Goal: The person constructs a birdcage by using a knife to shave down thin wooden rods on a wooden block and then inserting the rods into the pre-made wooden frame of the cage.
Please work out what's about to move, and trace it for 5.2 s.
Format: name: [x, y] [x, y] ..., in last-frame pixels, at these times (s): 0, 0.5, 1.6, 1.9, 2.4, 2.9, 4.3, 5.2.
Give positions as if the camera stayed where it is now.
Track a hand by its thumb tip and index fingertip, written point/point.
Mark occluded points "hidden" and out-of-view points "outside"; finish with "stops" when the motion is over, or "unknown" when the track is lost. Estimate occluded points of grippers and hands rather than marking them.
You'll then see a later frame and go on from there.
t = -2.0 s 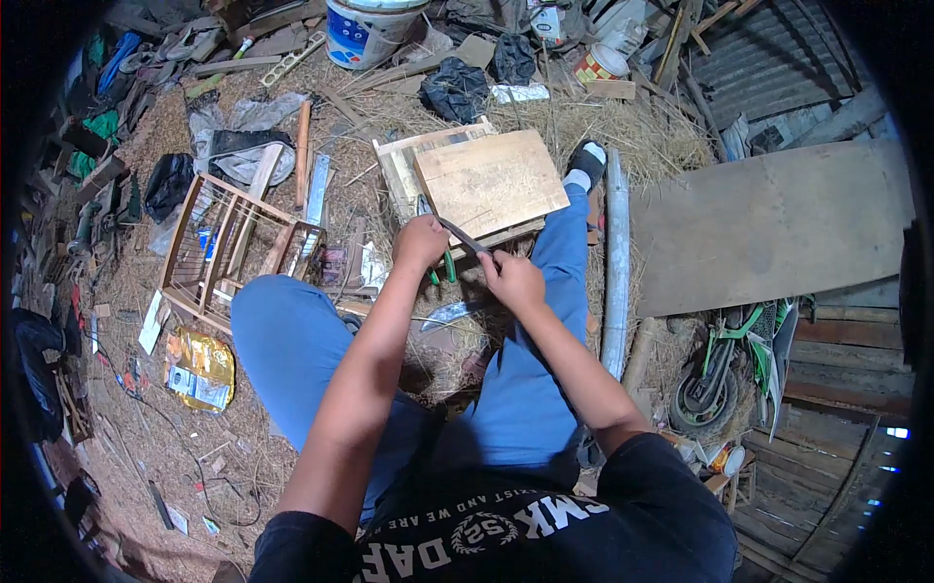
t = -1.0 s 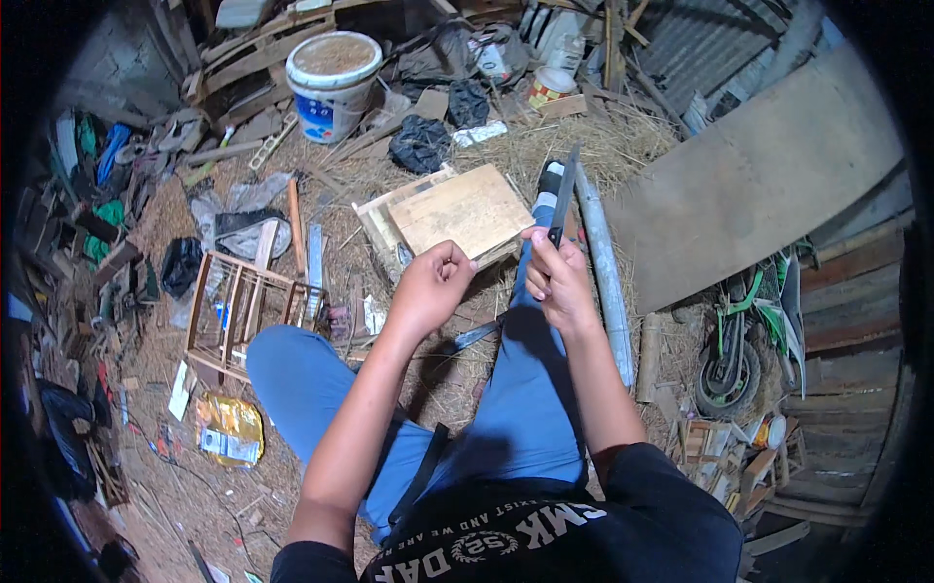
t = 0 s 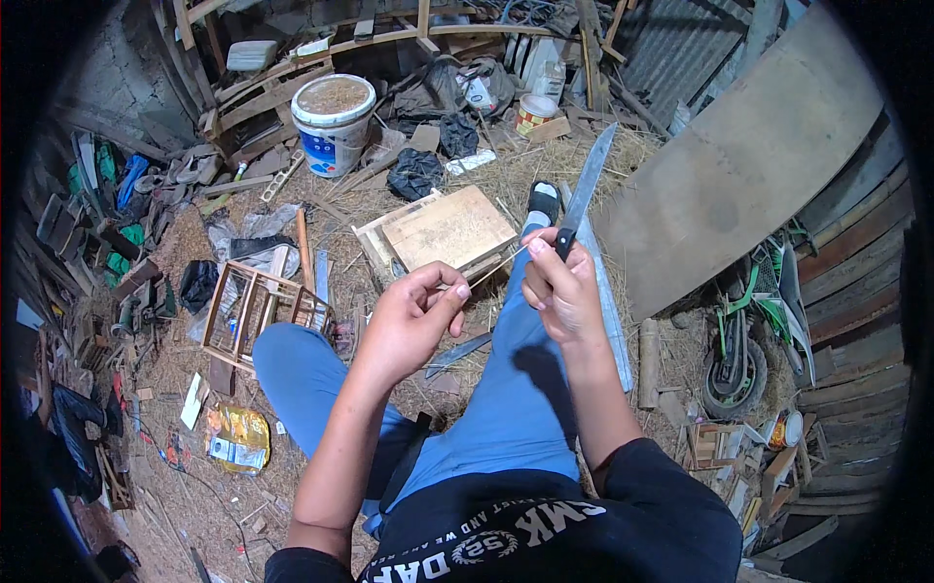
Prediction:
black-handled knife: [579, 203] [570, 198] [462, 266] [454, 271] [438, 280] [442, 276] [471, 258] [471, 258]
thin wooden rod: [489, 274] [484, 262] [448, 276] [444, 280] [455, 273] [459, 268] [451, 279] [442, 276]
left hand: [469, 288]/[469, 296] [463, 278]/[460, 283] [420, 291]/[413, 297] [423, 292]/[418, 298] [423, 291]/[418, 298] [423, 291]/[419, 298] [420, 292]/[416, 296] [409, 292]/[408, 295]
right hand: [535, 244]/[529, 244] [529, 235]/[523, 236] [466, 273]/[470, 285] [460, 276]/[465, 291] [444, 287]/[451, 300] [449, 284]/[455, 299] [477, 266]/[482, 280] [476, 266]/[482, 281]

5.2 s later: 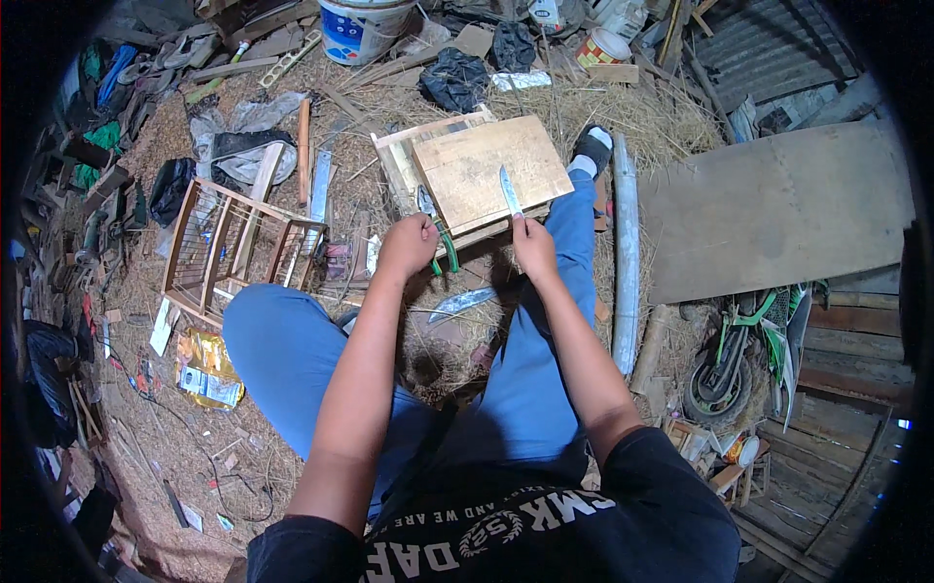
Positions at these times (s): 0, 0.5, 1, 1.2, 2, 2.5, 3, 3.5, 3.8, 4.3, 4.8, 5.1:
black-handled knife: [512, 201] [505, 205] [492, 212] [508, 206] [493, 210] [508, 207] [476, 220] [465, 223] [489, 216] [473, 221] [467, 225] [499, 210]
thin wooden rod: [476, 219] [477, 220] [475, 223] [481, 223] [496, 211] [489, 215] [500, 211] [497, 212] [502, 211] [499, 209] [498, 208] [491, 214]
left hand: [432, 231]/[428, 233] [443, 230]/[439, 231] [446, 232]/[443, 232] stops
right hand: [517, 214]/[517, 230] [505, 219]/[506, 232] [498, 226]/[500, 241] [505, 221]/[503, 238] [490, 227]/[489, 240] [507, 219]/[504, 236] [488, 229]/[489, 245] [472, 239]/[475, 255] [487, 231]/[487, 246] [477, 235]/[477, 249] [476, 239]/[480, 255] [501, 225]/[499, 242]

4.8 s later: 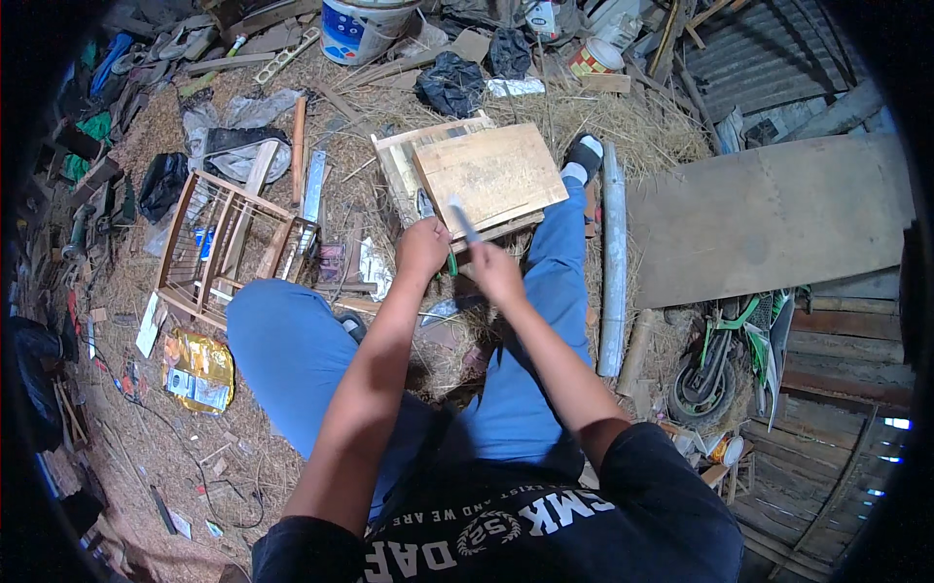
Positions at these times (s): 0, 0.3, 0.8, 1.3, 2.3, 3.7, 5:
black-handled knife: [467, 229] [499, 215] [484, 222] [475, 227] [482, 221] [473, 222] [522, 200]
right hand: [476, 242]/[479, 259] [500, 229]/[497, 246] [488, 236]/[488, 249] [480, 241]/[484, 255] [487, 233]/[487, 249] [479, 235]/[478, 247] [527, 210]/[520, 230]

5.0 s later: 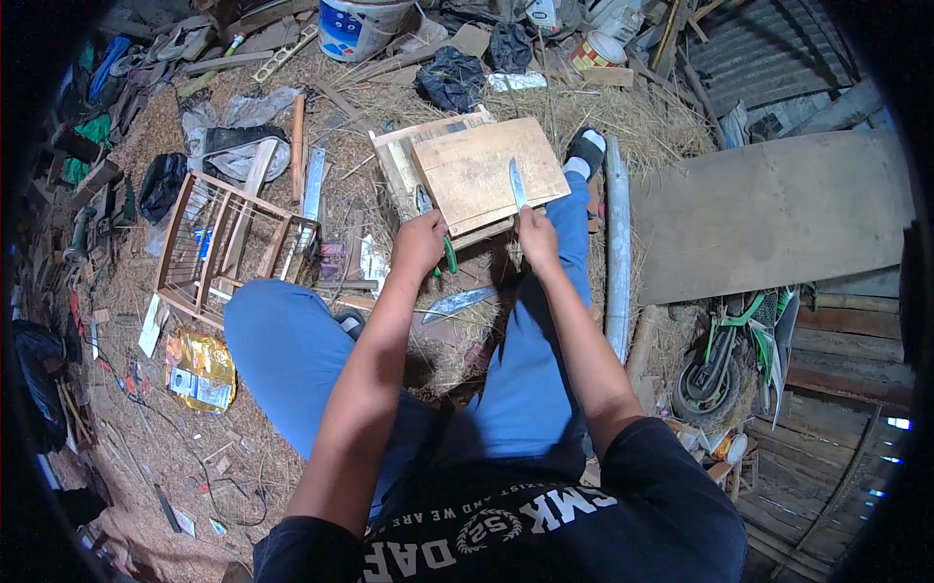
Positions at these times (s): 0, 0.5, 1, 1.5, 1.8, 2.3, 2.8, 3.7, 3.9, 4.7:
black-handled knife: [520, 195] [497, 209] [472, 223] [470, 224] [475, 219] [465, 225] [476, 221] [488, 212] [485, 212] [472, 216]
right hand: [525, 206]/[519, 227] [503, 221]/[502, 242] [480, 235]/[482, 254] [479, 237]/[481, 256] [485, 232]/[487, 251] [475, 240]/[481, 254] [486, 233]/[488, 251] [496, 223]/[499, 243] [490, 226]/[492, 245] [474, 229]/[477, 249]

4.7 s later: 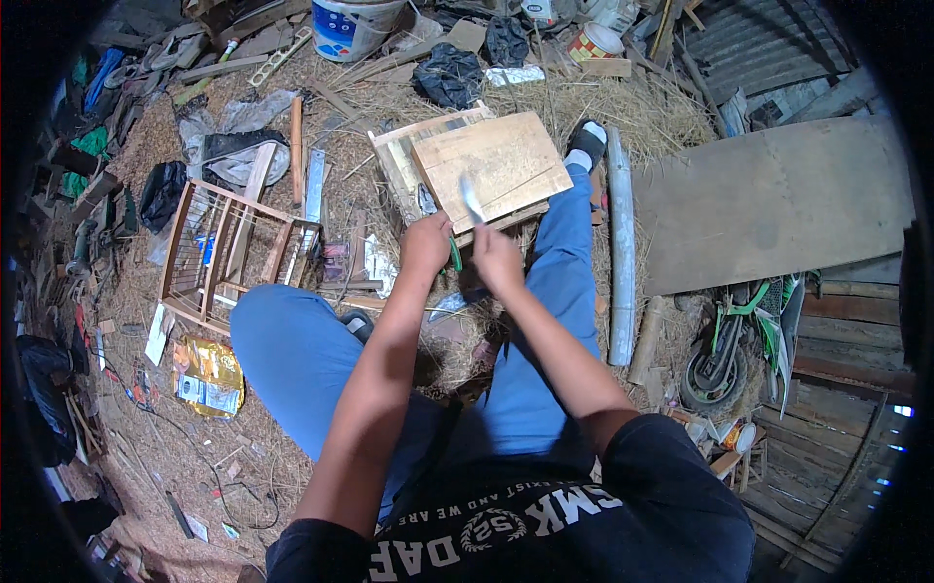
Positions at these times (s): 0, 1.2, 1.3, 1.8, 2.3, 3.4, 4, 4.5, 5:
black-handled knife: [474, 211] [456, 218] [491, 201] [538, 181] [537, 193] [536, 407] [520, 417] [537, 330] [597, 202]
thin wooden rod: [502, 195] [494, 194] [501, 193] [486, 212] [457, 197] [563, 396] [550, 385] [507, 422] [532, 393]
left hand: [451, 223]/[447, 222] [445, 221]/[441, 226] [452, 221]/[447, 226] [448, 211]/[443, 217] [395, 188]/[391, 189] [536, 460]/[548, 439] [523, 457]/[538, 440] [501, 453]/[512, 436] [510, 447]/[520, 437]
right hand: [478, 225]/[481, 244] [468, 231]/[467, 251] [492, 218]/[490, 236] [529, 199]/[533, 202] [513, 230]/[511, 230] [583, 422]/[595, 362] [574, 438]/[594, 362] [553, 388]/[566, 326] [612, 228]/[583, 228]

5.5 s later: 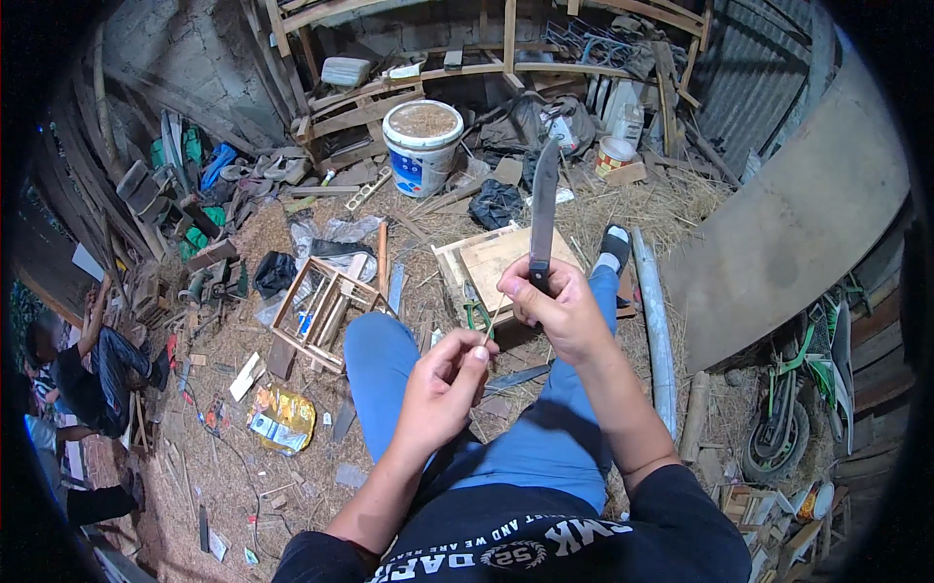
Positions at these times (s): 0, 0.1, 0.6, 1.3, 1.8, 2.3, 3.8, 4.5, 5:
black-handled knife: [541, 226] [540, 228] [489, 347] [484, 355] [496, 331] [490, 329] [473, 351] [505, 283] [498, 295]
thin wooden rod: [493, 321] [492, 321] [505, 309] [500, 312] [500, 309] [488, 311] [483, 324] [478, 346] [466, 346]
left hand: [484, 348]/[491, 356] [487, 342]/[496, 352] [487, 354]/[497, 342] [487, 352]/[497, 357] [479, 347]/[490, 362] [472, 345]/[485, 359] [474, 357]/[480, 348] [469, 357]/[479, 362] [461, 353]/[471, 359]
right hand: [506, 283]/[505, 284] [507, 279]/[504, 285] [504, 350]/[521, 325] [503, 355]/[521, 326] [510, 337]/[529, 314] [506, 335]/[528, 315] [496, 360]/[518, 335] [517, 307]/[539, 304] [514, 309]/[533, 306]

